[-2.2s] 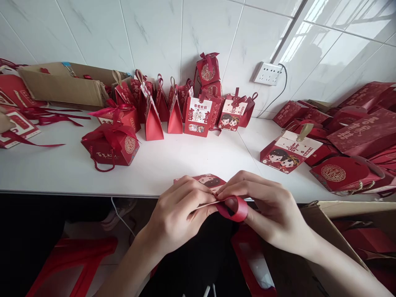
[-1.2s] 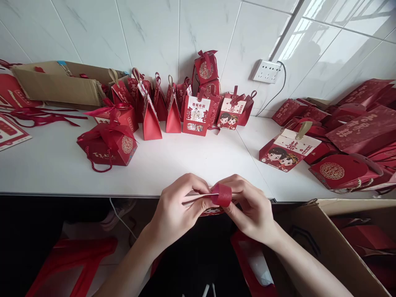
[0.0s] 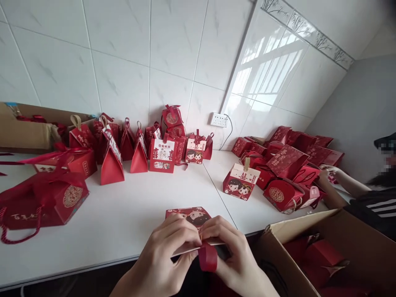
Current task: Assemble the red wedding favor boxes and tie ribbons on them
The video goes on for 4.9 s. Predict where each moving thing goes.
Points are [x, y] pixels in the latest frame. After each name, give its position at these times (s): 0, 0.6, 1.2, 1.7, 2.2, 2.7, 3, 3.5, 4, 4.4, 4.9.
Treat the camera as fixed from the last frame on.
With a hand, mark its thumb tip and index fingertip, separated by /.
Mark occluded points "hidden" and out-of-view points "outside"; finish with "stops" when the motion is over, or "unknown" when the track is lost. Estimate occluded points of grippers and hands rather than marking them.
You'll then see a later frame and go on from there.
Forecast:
red favor box with cartoon couple and red loop: [191, 221] [195, 227] [198, 226] [197, 229] [199, 233] [202, 273] [198, 279] [202, 269] [198, 211] [194, 218] [195, 217]
left hand: [195, 241]/[199, 252] [198, 253]/[204, 262] [200, 258]/[208, 267] [201, 265]/[212, 262] [205, 267]/[207, 271] [204, 270]/[206, 269] [207, 253]/[205, 249] [215, 232]/[213, 238] [211, 231]/[213, 207] [201, 192]/[198, 191] [204, 185]/[202, 181]
right hand: [202, 254]/[201, 250] [208, 260]/[204, 254] [212, 266]/[208, 261] [213, 275]/[210, 275] [214, 273]/[213, 278] [214, 273]/[212, 264] [214, 251]/[213, 252] [224, 227]/[218, 232] [205, 196]/[198, 188] [203, 191]/[203, 192] [203, 193]/[204, 197]

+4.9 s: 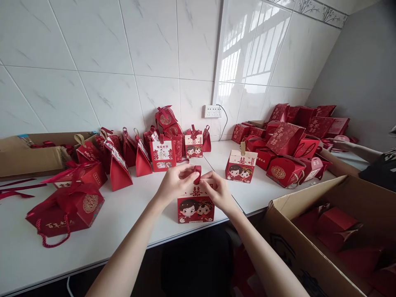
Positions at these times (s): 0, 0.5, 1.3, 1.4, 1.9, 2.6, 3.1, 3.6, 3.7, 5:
red favor box with cartoon couple and red loop: [196, 203] [196, 204] [197, 206] [197, 207] [196, 207] [211, 205] [230, 218] [223, 226] [241, 228] [270, 241]
left hand: [199, 173]/[198, 171] [196, 178]/[192, 168] [196, 184]/[200, 174] [196, 183]/[200, 174] [196, 183]/[199, 174] [208, 219]/[200, 197] [220, 253]/[202, 231] [222, 237]/[204, 206] [245, 250]/[224, 207] [268, 291]/[243, 231]
right hand: [200, 181]/[202, 185] [200, 182]/[201, 184] [201, 183]/[202, 183] [201, 183]/[202, 183] [201, 183]/[206, 183] [211, 228]/[222, 197] [254, 212]/[246, 206] [246, 226]/[232, 220] [245, 235]/[229, 231] unknown

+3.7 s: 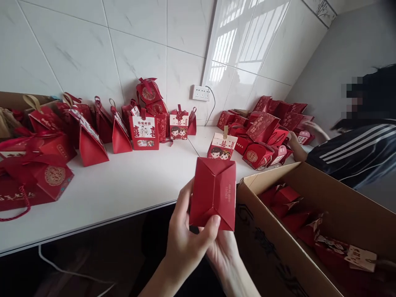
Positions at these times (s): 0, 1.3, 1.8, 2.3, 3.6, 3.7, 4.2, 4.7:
red favor box with cartoon couple and red loop: [213, 194] [235, 200] [230, 192] [260, 207] hidden hidden [284, 259] [248, 232]
left hand: [214, 208]/[200, 176] [228, 236]/[213, 192] [208, 189]/[206, 177] [221, 199]/[223, 184] unknown

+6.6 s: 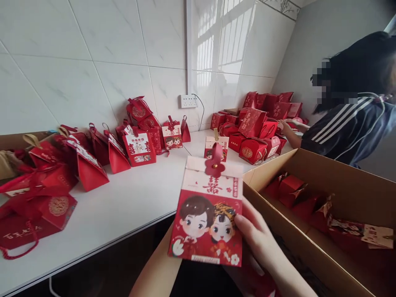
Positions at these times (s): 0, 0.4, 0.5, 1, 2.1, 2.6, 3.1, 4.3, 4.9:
red favor box with cartoon couple and red loop: [210, 211] [278, 181] [278, 186] [291, 200] hidden hidden [324, 194] [308, 211] [331, 172]
right hand: [232, 210]/[223, 193] [281, 190]/[270, 179] [288, 192]/[276, 186] [311, 202]/[291, 199] unknown

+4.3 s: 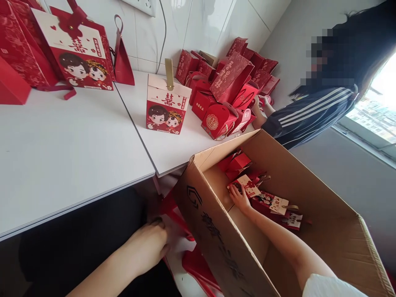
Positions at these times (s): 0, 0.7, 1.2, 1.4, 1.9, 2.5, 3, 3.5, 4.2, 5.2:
red favor box with cartoon couple and red loop: [243, 188] [275, 160] [253, 168] [253, 168] [250, 172] hidden hidden hidden hidden hidden
right hand: [235, 198]/[226, 195] [284, 168]/[285, 167] [249, 174]/[251, 174] [250, 171]/[259, 164] [238, 178]/[241, 170] [127, 160]/[136, 157] outside outside outside outside

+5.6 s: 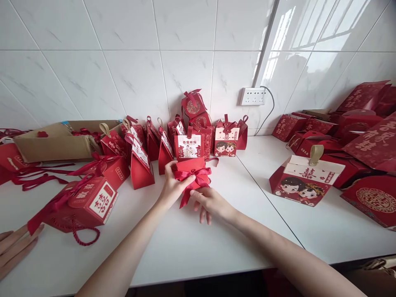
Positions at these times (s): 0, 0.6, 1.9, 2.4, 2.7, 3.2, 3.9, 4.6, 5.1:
left hand: [193, 175]/[179, 164] [194, 175]/[178, 166] [198, 178]/[182, 165] [197, 179]/[182, 165] [194, 175]/[188, 170] [184, 174]/[182, 179] [184, 175]/[180, 181] [192, 169]/[183, 160] [195, 175]/[183, 163]
right hand: [186, 193]/[193, 204] [194, 206]/[201, 210] [211, 173]/[218, 178] [206, 171]/[213, 177] [207, 171]/[212, 177] [208, 170]/[212, 172] [209, 173]/[215, 171] [202, 187]/[198, 191] [209, 180]/[208, 180]

